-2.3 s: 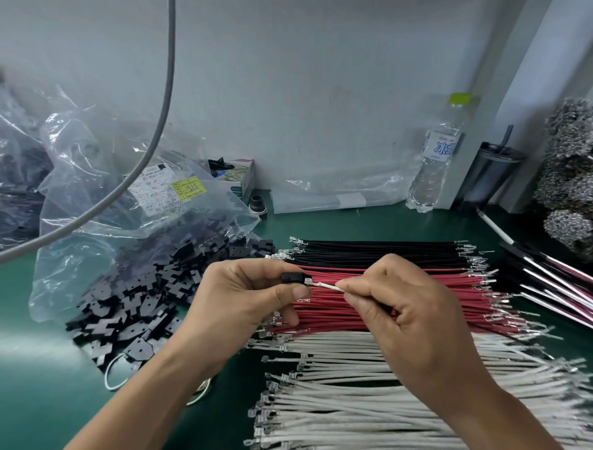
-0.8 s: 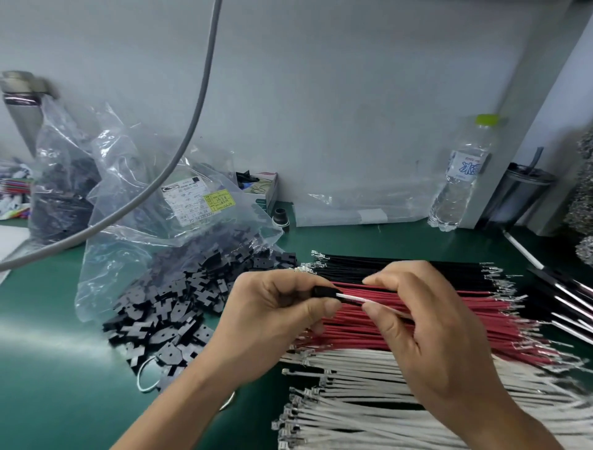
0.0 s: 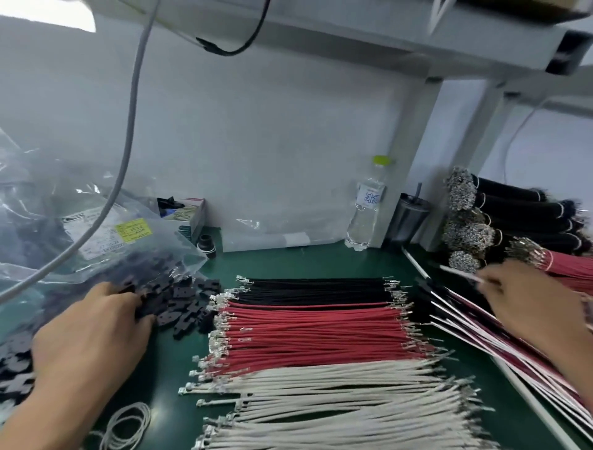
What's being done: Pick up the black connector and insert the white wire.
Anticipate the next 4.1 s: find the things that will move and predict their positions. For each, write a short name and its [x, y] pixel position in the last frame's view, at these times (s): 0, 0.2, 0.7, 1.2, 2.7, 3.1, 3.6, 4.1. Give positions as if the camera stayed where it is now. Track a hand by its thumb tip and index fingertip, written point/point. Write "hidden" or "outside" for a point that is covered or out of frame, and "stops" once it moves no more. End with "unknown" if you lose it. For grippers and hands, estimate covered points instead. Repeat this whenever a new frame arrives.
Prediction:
black connector: [429, 266] [425, 285] hidden hidden hidden hidden hidden hidden
white wire: [465, 275] [464, 301] hidden hidden hidden hidden hidden hidden
black connector: hidden hidden [190, 293] [198, 297] [233, 320] [232, 322] [236, 326] [225, 310]
black wire: hidden hidden [265, 278] [266, 267] [261, 317] [259, 319] [257, 324] [349, 318]
left hand: [146, 326]/[134, 328] [151, 310]/[141, 317] [184, 307]/[191, 285] [206, 310]/[207, 278] [240, 336]/[241, 310] [239, 336]/[240, 311] [243, 339]/[244, 313] [232, 318]/[231, 294]
right hand: [481, 283]/[476, 285] [481, 314]/[474, 305] [275, 281]/[269, 269] [299, 266]/[284, 273] [279, 315]/[271, 309] [276, 312]/[272, 309] [266, 320]/[266, 321] [262, 341]/[265, 337]

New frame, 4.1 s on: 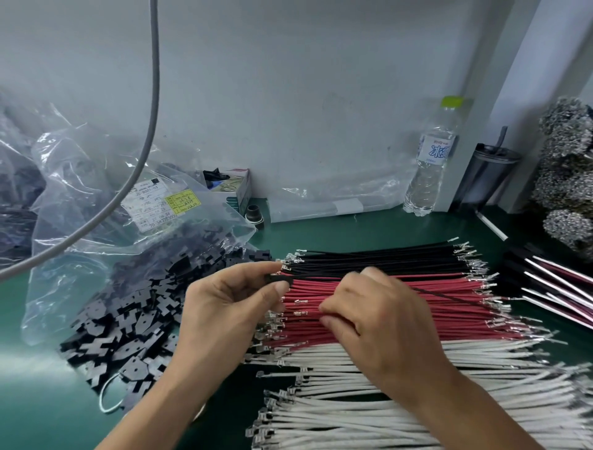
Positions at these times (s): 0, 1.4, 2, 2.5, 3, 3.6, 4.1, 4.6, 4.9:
black connector: [279, 281] [290, 289] [283, 287] [283, 286] [283, 295] [295, 304] [292, 296] stops
black wire: [426, 291] hidden [456, 311] [453, 312] [450, 325] [356, 308] [376, 304] [379, 306] [386, 312]
red wire: hidden [319, 293] [315, 289] [314, 287] [307, 297] [318, 309] [406, 310] [409, 313] hidden
white wire: hidden hidden hidden hidden hidden hidden hidden [336, 360] [327, 300]
left hand: [286, 290]/[284, 264] [282, 288]/[291, 288] [280, 280]/[294, 284] [277, 276]/[293, 281] [285, 285]/[295, 291] [305, 315]/[308, 299] [302, 303]/[304, 291] [301, 305]/[303, 288] [299, 311]/[302, 293]
right hand: [320, 314]/[323, 310] [336, 289]/[331, 293] [333, 283]/[326, 281] [331, 283]/[327, 282] [331, 288]/[325, 290] [324, 296]/[330, 306] outside [351, 373]/[352, 375] [347, 307]/[336, 307]

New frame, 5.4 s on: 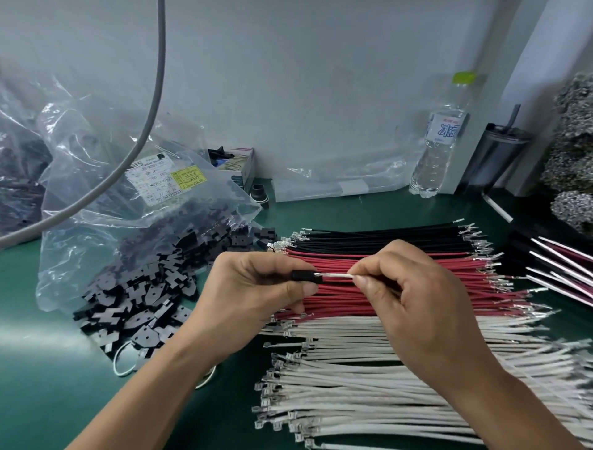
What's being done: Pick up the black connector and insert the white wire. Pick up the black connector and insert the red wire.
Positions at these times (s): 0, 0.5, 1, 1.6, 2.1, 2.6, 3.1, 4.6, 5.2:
black connector: [305, 276] [306, 281] [307, 284] hidden hidden hidden [521, 235] hidden hidden
black wire: [391, 284] [382, 290] [372, 296] hidden hidden hidden hidden hidden hidden
white wire: [340, 276] [329, 281] [327, 285] hidden hidden hidden [553, 252] hidden hidden
black wire: hidden hidden hidden hidden hidden hidden hidden [461, 279] [333, 260]
right hand: [357, 275]/[348, 281] [349, 277]/[345, 278] [338, 280]/[335, 286] unknown

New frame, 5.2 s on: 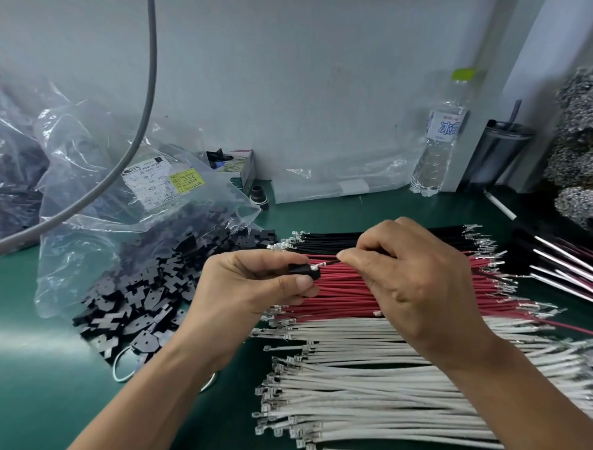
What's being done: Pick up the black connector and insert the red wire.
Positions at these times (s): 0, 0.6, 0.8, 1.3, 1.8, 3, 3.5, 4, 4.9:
black connector: [303, 272] [303, 277] [305, 279] [304, 271] [309, 268] [318, 274] [329, 279] [316, 278] [307, 272]
black wire: [333, 262] [457, 290] [455, 292] [389, 272] [387, 263] [478, 287] [483, 294] [393, 303] [382, 286]
red wire: [500, 315] [500, 315] [500, 315] [390, 314] [526, 307] [518, 361] [514, 365] [342, 293] [414, 287]
left hand: [309, 284]/[307, 260] [311, 288]/[309, 266] [313, 292]/[311, 270] [312, 277]/[308, 255] [304, 268]/[306, 256] [312, 262]/[313, 266] [322, 273]/[326, 271] [322, 288]/[327, 276] [314, 283]/[316, 270]
right hand: [358, 249]/[351, 250] [336, 267]/[335, 269] [330, 271]/[331, 274] [381, 304]/[376, 303] [390, 297]/[382, 296] [355, 275]/[345, 273] [352, 276]/[341, 274] [350, 285]/[353, 293] [314, 387]/[311, 380]

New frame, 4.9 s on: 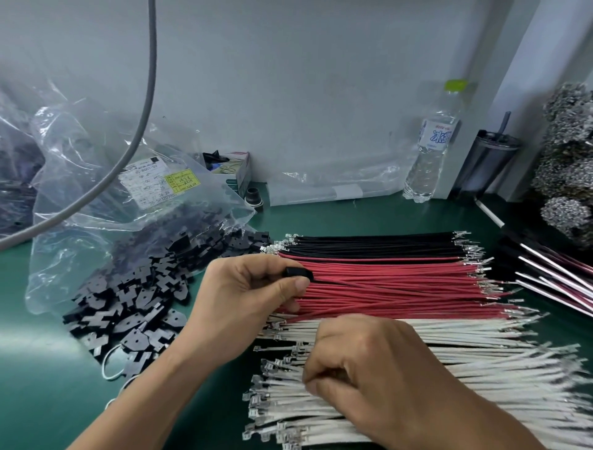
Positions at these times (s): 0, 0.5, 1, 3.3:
black connector: [297, 274] [295, 272] [297, 272] [518, 239]
black wire: [371, 289] [337, 281] hidden hidden
white wire: hidden [295, 356] [383, 299] [549, 256]
left hand: [305, 284]/[307, 272] [301, 281]/[302, 268] [301, 284]/[305, 268] [172, 304]/[157, 296]
right hand: [301, 387]/[299, 380] [306, 357]/[314, 354] [348, 287]/[349, 297] [564, 249]/[556, 235]

